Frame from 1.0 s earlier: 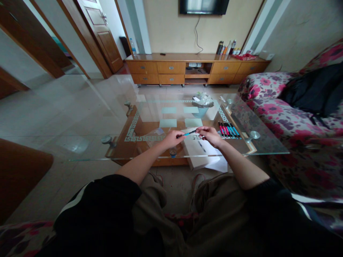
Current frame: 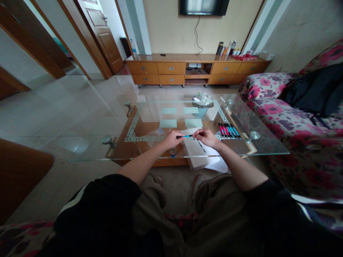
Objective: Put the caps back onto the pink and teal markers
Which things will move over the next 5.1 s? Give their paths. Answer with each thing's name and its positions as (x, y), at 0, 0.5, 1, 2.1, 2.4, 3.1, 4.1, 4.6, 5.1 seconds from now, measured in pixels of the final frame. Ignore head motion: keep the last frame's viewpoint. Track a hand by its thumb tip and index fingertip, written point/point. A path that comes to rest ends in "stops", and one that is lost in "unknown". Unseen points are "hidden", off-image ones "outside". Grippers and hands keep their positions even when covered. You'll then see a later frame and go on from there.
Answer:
right hand: (193, 135)/(194, 138) (192, 135)/(194, 140) (195, 129)/(194, 134) (192, 134)/(193, 133) (191, 135)/(193, 134) (192, 133)/(193, 138) (191, 134)/(192, 137) (191, 133)/(192, 139) (196, 127)/(196, 133)

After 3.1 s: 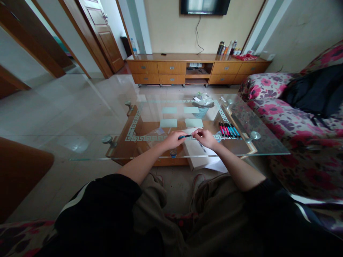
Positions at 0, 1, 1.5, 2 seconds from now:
right hand: (192, 134)/(194, 138) (192, 134)/(193, 137) (192, 133)/(193, 139) (197, 128)/(197, 133)

